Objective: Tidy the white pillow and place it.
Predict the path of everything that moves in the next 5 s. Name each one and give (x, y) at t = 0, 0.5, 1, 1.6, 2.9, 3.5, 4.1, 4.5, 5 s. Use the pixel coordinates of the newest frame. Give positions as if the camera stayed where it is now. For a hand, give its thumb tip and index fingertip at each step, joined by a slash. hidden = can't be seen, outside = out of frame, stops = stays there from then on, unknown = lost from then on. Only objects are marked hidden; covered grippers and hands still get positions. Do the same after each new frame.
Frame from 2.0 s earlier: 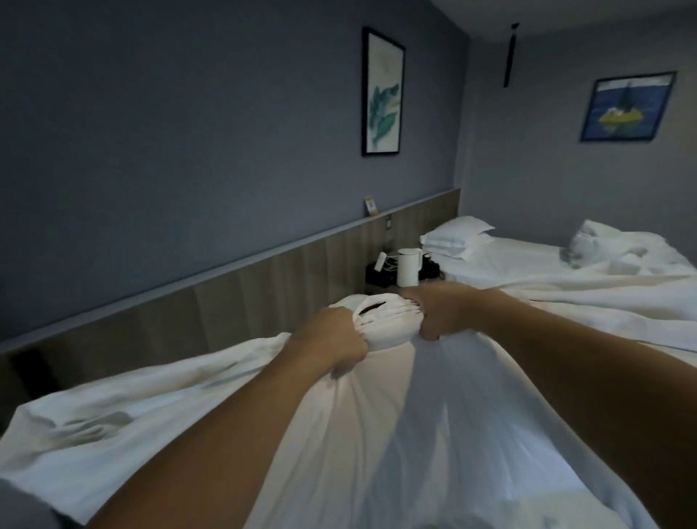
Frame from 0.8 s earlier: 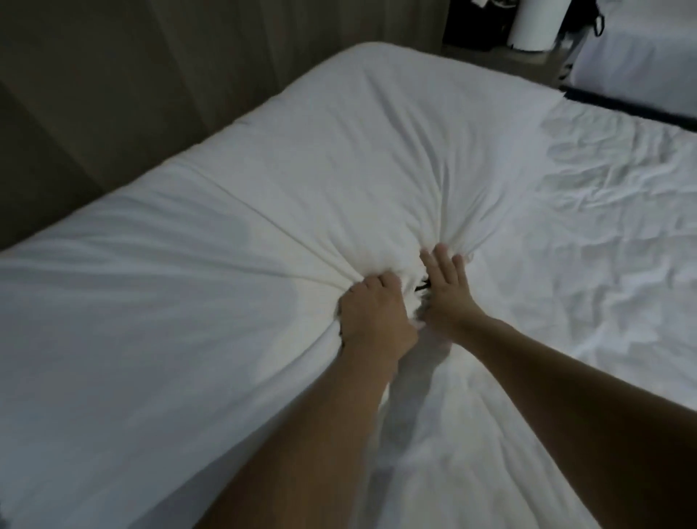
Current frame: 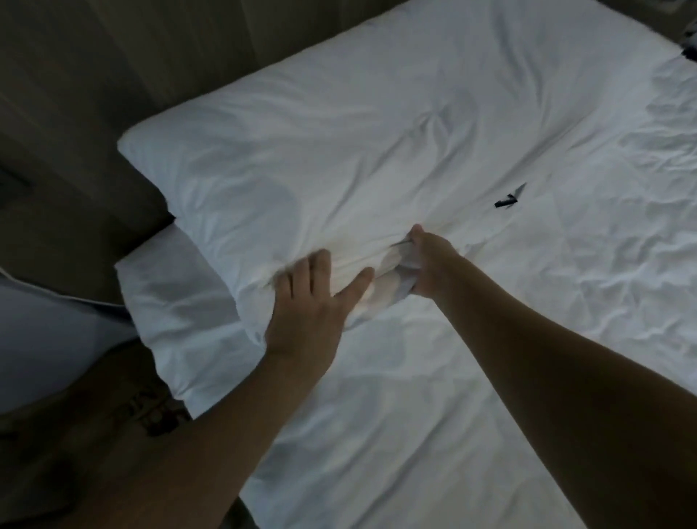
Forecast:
white pillow with black tag: (370, 164) (363, 165) (395, 116) stops
left hand: (335, 296)/(361, 267) (379, 379)/(379, 334) unknown
right hand: (409, 229)/(403, 239) (479, 335)/(496, 315) unknown

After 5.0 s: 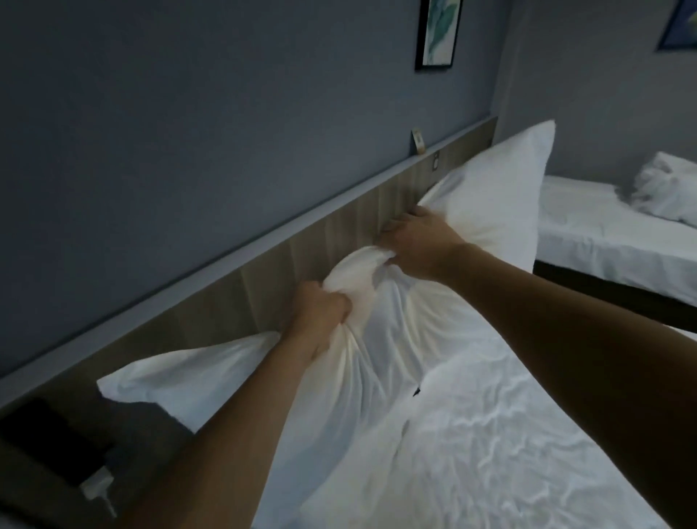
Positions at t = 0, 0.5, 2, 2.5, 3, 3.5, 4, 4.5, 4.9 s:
white pillow with yellow logo: (376, 322) (328, 340) (330, 352) (336, 366) (435, 328) stops
left hand: (344, 309)/(335, 301) (304, 342)/(285, 337) (301, 423)/(303, 413) (336, 428)/(336, 414) (384, 473)/(380, 439) outside outside unknown
right hand: (383, 257)/(370, 235) (332, 335)/(341, 318) (343, 395)/(343, 401) (371, 419)/(384, 415) (431, 500)/(444, 461) outside outside unknown

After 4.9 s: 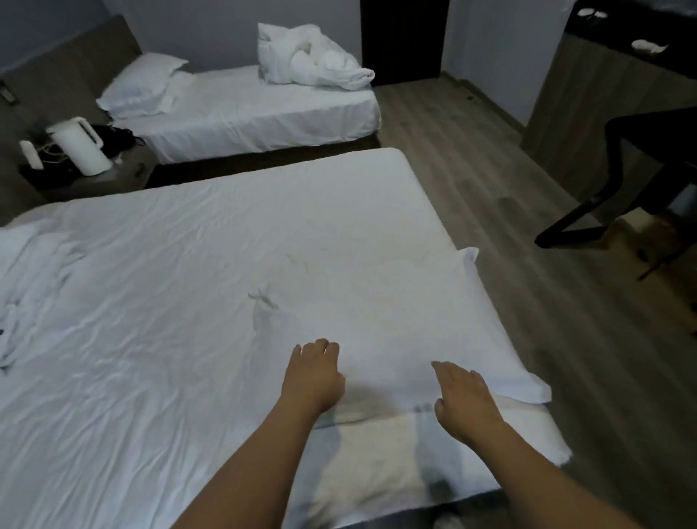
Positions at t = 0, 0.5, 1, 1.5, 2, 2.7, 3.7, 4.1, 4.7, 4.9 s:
white pillow with yellow logo: (387, 333) (378, 346) (371, 343) (380, 335) (386, 342) (261, 365) outside outside outside outside
left hand: (334, 369)/(333, 345) (365, 406)/(356, 358) (358, 402)/(358, 367) (350, 367)/(350, 347) (352, 359)/(355, 342) (145, 401)/(164, 379) outside outside outside outside
right hand: (438, 392)/(435, 355) (421, 406)/(406, 359) (410, 401)/(404, 365) (406, 357)/(401, 347) (428, 341)/(416, 329) (254, 347)/(229, 335) outside outside outside outside

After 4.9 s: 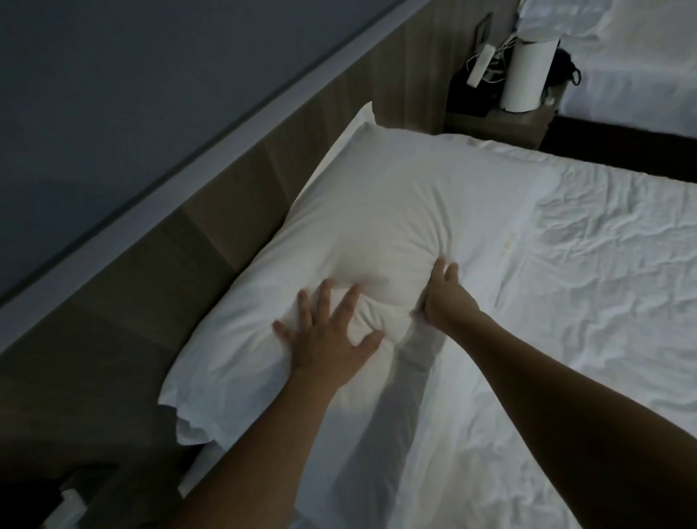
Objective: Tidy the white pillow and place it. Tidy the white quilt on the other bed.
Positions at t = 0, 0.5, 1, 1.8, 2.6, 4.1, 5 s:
white pillow with yellow logo: (354, 278) (347, 292) (342, 354) (342, 354) hidden hidden hidden
left hand: (380, 331)/(356, 287) (380, 339)/(353, 296) (425, 391)/(417, 345) unknown
right hand: (428, 298)/(446, 260) (436, 324)/(452, 285) (568, 434)/(586, 368) unknown

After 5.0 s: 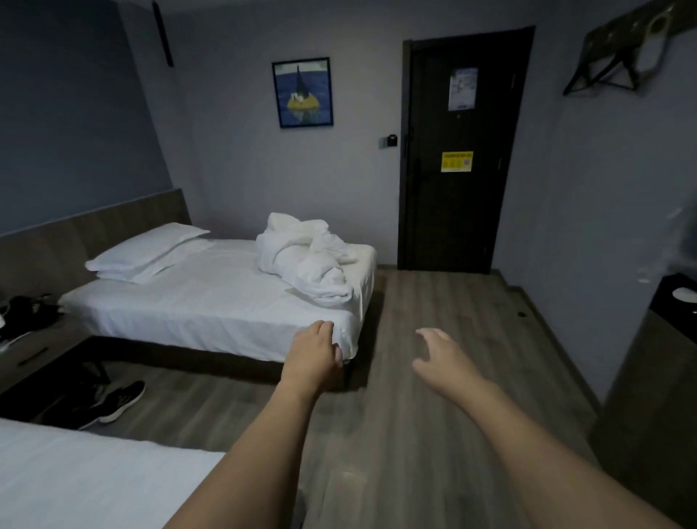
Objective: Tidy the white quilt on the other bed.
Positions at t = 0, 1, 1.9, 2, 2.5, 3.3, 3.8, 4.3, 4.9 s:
white quilt: (305, 257) (305, 257) (305, 257) (305, 257) (304, 246) (319, 271) (320, 264) (299, 255) (267, 239)
left hand: (335, 346)/(329, 334) (302, 252)/(302, 249) (245, 233)/(248, 231) (254, 226)/(258, 225) (306, 242)/(308, 237) (320, 265)/(323, 259) (319, 264)/(323, 258) (287, 260)/(290, 257) (243, 225)/(243, 225)
right hand: (416, 359)/(419, 330) (333, 250)/(336, 244) (274, 233)/(280, 230) (281, 228)/(287, 225) (313, 228)/(324, 221) (332, 260)/(331, 262) (328, 252)/(328, 253) (298, 243)/(297, 243) (267, 241)/(276, 243)

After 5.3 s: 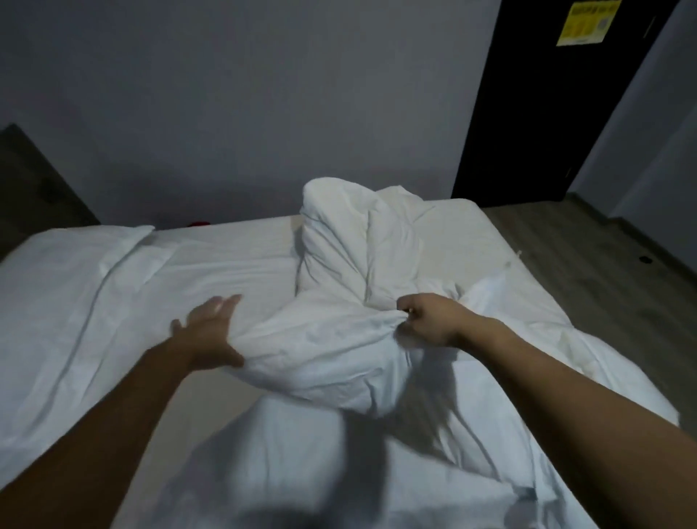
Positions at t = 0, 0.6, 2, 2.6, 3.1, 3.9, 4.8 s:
white quilt: (381, 349) (395, 348) (440, 330) (385, 339) (267, 364) (12, 247) (59, 320)
left hand: (239, 362)/(230, 298) (281, 321)/(284, 335) (319, 313)/(298, 298) (298, 286)/(292, 283) (162, 364)/(164, 351) outside (25, 325)/(39, 337)
right hand: (401, 328)/(406, 326) (494, 383)/(505, 321) (432, 358)/(426, 345) (437, 359)/(435, 341) (289, 332)/(297, 333) (8, 261)/(8, 268) (36, 274)/(32, 276)

